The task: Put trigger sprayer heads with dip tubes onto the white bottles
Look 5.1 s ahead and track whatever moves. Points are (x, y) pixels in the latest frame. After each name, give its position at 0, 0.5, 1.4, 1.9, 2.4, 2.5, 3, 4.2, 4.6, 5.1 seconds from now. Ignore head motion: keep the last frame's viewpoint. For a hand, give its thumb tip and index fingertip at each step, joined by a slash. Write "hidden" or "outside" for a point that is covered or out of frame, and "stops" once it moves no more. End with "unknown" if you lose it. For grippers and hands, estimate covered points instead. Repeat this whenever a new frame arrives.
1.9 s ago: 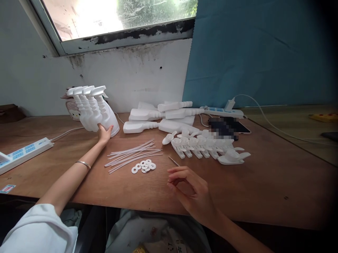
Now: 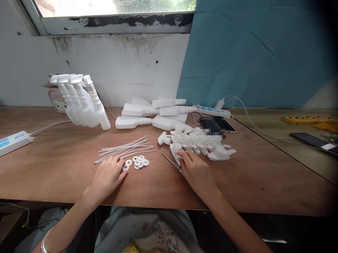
white trigger sprayer head: (176, 153) (153, 172) (154, 187) (156, 186) (156, 186) (157, 186) (157, 187) (153, 185) stops
white ring washer: (126, 168) (138, 172) (153, 187) (154, 187) (154, 186) (154, 187) (153, 186) (151, 182) stops
thin white dip tube: hidden hidden hidden hidden hidden hidden hidden (132, 139) (108, 138) (109, 141)
left hand: (125, 169)/(125, 169) (135, 172)/(134, 174) (154, 193)/(151, 187) (153, 196)/(157, 189) (154, 194)/(156, 190) (153, 193)/(157, 190) (152, 192)/(156, 186) (122, 160)/(120, 161) (142, 167)/(144, 168) (143, 172)/(146, 172)
right hand: (182, 157)/(177, 155) (170, 178)/(161, 179) (163, 191)/(156, 186) (163, 194)/(156, 190) (162, 189)/(157, 189) (161, 188)/(157, 189) (158, 193)/(155, 182) stops

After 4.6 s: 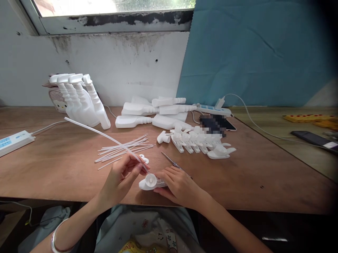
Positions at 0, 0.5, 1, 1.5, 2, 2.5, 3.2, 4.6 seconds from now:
white plastic bottle: (138, 109) (138, 109) (138, 109) (138, 109) (138, 109) (138, 109) (138, 108) (92, 135)
white trigger sprayer head: (152, 183) (152, 183) (153, 184) (154, 185) (154, 184) (171, 168) (186, 156) (207, 151)
thin white dip tube: (108, 137) (108, 140) (120, 138) (113, 151) (108, 172) (100, 148) (133, 145) (155, 123)
left hand: (141, 165)/(143, 167) (142, 170)/(146, 170) (150, 175)/(148, 173) (151, 177)/(151, 176) (150, 176)/(151, 181) (158, 162)/(149, 162) (127, 114)/(132, 105) (82, 146)/(73, 132)
right hand: (156, 189)/(155, 179) (156, 190)/(155, 179) (155, 190)/(155, 179) (155, 187)/(155, 180) (156, 187)/(155, 182) (175, 166)/(173, 160) (193, 149)/(191, 148) (213, 148)/(210, 150)

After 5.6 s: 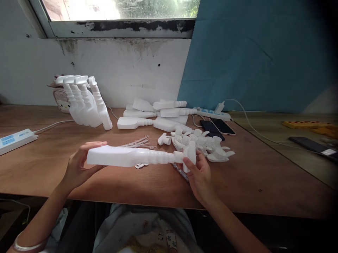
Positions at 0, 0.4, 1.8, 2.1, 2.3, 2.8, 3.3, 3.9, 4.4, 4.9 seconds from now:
white plastic bottle: (127, 156) (127, 164) (134, 151) (131, 156) (137, 152) (131, 149) (129, 159) (129, 151) (128, 155) (130, 152)
white trigger sprayer head: (189, 156) (193, 170) (193, 162) (199, 160) (201, 166) (196, 176) (196, 167) (199, 165) (196, 167) (196, 166)
left hand: (106, 163)/(101, 146) (99, 151)/(104, 148) unknown
right hand: (186, 157)/(189, 150) (180, 176)/(186, 164) (184, 162)/(187, 155) (185, 164)/(192, 155) (183, 168)/(193, 161) (180, 173)/(189, 172) (181, 170)/(187, 161) (182, 168)/(190, 162) (179, 171)/(187, 164) (180, 171)/(187, 164)

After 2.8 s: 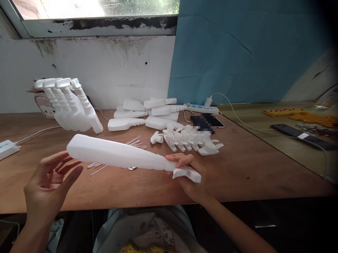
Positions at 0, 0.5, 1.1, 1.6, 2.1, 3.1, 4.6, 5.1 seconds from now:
white plastic bottle: (114, 153) (111, 165) (112, 156) (111, 160) (113, 157) (105, 175) (136, 175) (151, 182)
white trigger sprayer head: (185, 172) (185, 163) (188, 161) (186, 163) (186, 163) (182, 173) hidden hidden
left hand: (82, 168)/(67, 153) (48, 177)/(54, 172) (76, 171)/(61, 161) (72, 172)/(59, 166) (81, 174)/(64, 156) (85, 184)/(75, 154) (111, 182)/(116, 166) (122, 195)/(128, 176)
right hand: (171, 171)/(178, 169) (171, 168)/(177, 158) (172, 166)/(180, 158) (169, 169)/(177, 162) (170, 169)/(177, 161) (166, 181)/(172, 171) unknown

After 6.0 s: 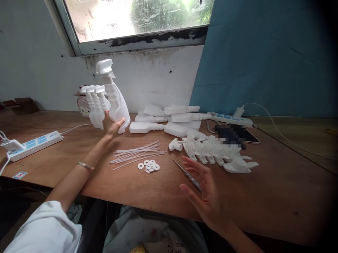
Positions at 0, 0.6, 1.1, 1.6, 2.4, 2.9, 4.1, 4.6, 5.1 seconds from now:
white plastic bottle: (117, 107) (121, 115) stops
white trigger sprayer head: (105, 69) (116, 91) stops
white trigger sprayer head: (189, 150) (189, 150) (189, 150) (189, 150) (187, 161) (163, 182) (169, 190) stops
white ring washer: (141, 166) (141, 166) (141, 166) (141, 166) (142, 166) (158, 179) (166, 187) stops
left hand: (124, 118)/(114, 111) (126, 125)/(115, 119) (127, 125)/(111, 116) (152, 165)/(153, 162) (143, 167)/(140, 166) (158, 183)/(163, 176) (167, 196)/(164, 192) stops
right hand: (185, 184)/(189, 162) (181, 185)/(182, 167) (183, 181)/(182, 164) (199, 166)/(194, 154) (196, 165)/(193, 167) (175, 186)/(171, 185) (172, 196)/(168, 191) (172, 196)/(169, 194) (173, 193)/(170, 194)

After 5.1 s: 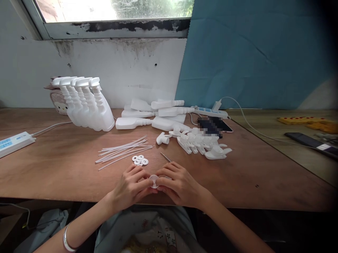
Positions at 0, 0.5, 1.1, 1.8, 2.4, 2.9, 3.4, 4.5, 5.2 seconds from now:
thin white dip tube: hidden hidden hidden (124, 156) (129, 141) (118, 137) (136, 134) (134, 135) (128, 147)
left hand: (154, 186)/(154, 186) (154, 187)/(155, 187) (155, 188)/(155, 183) (115, 161)/(115, 165) (136, 161)/(135, 155) (146, 166)/(144, 164) (151, 169)/(150, 162) (153, 171)/(151, 173) (153, 173)/(151, 175)
right hand: (161, 185)/(158, 186) (162, 183)/(156, 186) (160, 185)/(156, 176) (160, 186)/(154, 172) (159, 185)/(153, 171) (158, 186)/(152, 172) (158, 185)/(152, 172) (158, 186)/(152, 173) (158, 186)/(152, 175)

